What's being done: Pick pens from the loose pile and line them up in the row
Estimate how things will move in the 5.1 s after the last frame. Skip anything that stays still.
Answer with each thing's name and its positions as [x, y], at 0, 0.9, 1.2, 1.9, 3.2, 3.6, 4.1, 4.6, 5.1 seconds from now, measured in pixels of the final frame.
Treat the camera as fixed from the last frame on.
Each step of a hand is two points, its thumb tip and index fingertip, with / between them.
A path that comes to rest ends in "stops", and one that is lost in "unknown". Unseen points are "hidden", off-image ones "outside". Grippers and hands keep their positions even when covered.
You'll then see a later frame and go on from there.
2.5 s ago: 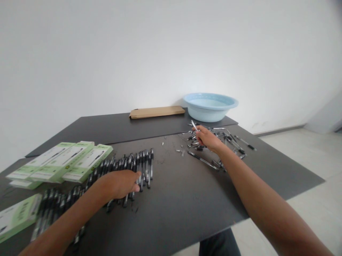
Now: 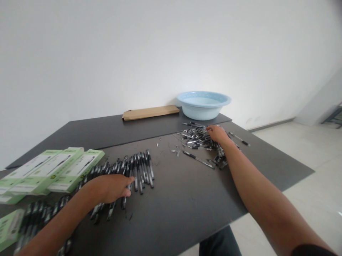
left hand: [127, 192]/[133, 179] [126, 191]/[133, 178] [126, 191]/[133, 179] [127, 191]/[133, 178] [125, 193]/[134, 184] stops
right hand: [209, 131]/[207, 130] [207, 135]/[203, 134] [209, 136]/[204, 134] [198, 137]/[197, 135] [194, 136]/[194, 135] [195, 135]/[195, 132] [196, 136]/[195, 133] [196, 132]/[195, 131] [192, 132]/[189, 132]

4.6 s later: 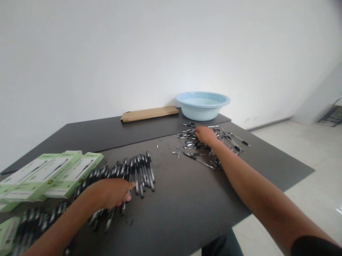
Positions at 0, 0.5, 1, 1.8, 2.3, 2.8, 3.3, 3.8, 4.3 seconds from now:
right hand: [196, 132]/[195, 132] [192, 133]/[189, 133] [192, 133]/[189, 133] [193, 133]/[191, 133] [194, 137]/[191, 135] [199, 135]/[197, 138] [198, 140]/[197, 140] [203, 137]/[200, 135] [202, 138]/[199, 135]

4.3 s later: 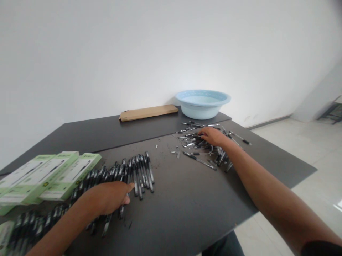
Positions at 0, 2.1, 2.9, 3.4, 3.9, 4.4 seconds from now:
clear pen barrel with black grip: hidden [198, 124] [168, 146] [143, 161] [139, 169] [133, 171]
left hand: [124, 200]/[133, 186] [125, 202]/[133, 187] [129, 200]/[133, 184] [144, 184]/[142, 161] [142, 179]/[145, 162] [137, 182]/[137, 157]
right hand: [203, 137]/[199, 135] [198, 127]/[197, 120] [167, 146]/[168, 145] [139, 167]/[144, 162] [141, 177]/[136, 169] [196, 142]/[197, 144]

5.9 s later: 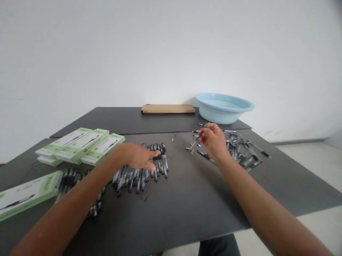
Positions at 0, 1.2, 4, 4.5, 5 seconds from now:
thin pen ink refill: [197, 139] [182, 148] [176, 154] stops
right hand: [204, 129]/[207, 127] [194, 140]/[195, 139] [182, 154]/[183, 153] [189, 155]/[190, 151] [186, 157]/[187, 157]

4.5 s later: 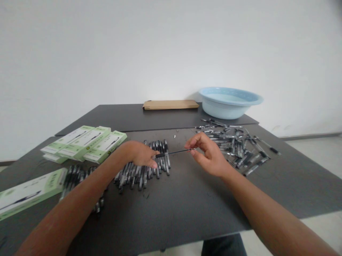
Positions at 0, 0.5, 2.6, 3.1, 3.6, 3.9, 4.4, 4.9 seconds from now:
thin pen ink refill: [178, 151] [177, 153] hidden [171, 156] stops
small silver pen tip cone: hidden hidden hidden [196, 133] [191, 139] [178, 154] [176, 155] [176, 157]
right hand: [191, 152]/[192, 148] [188, 155]/[189, 154] [196, 141]/[195, 141] [198, 135]/[195, 134] [192, 138]/[193, 139] [179, 153]/[180, 153] [176, 157]/[177, 155] [175, 159]/[176, 158]

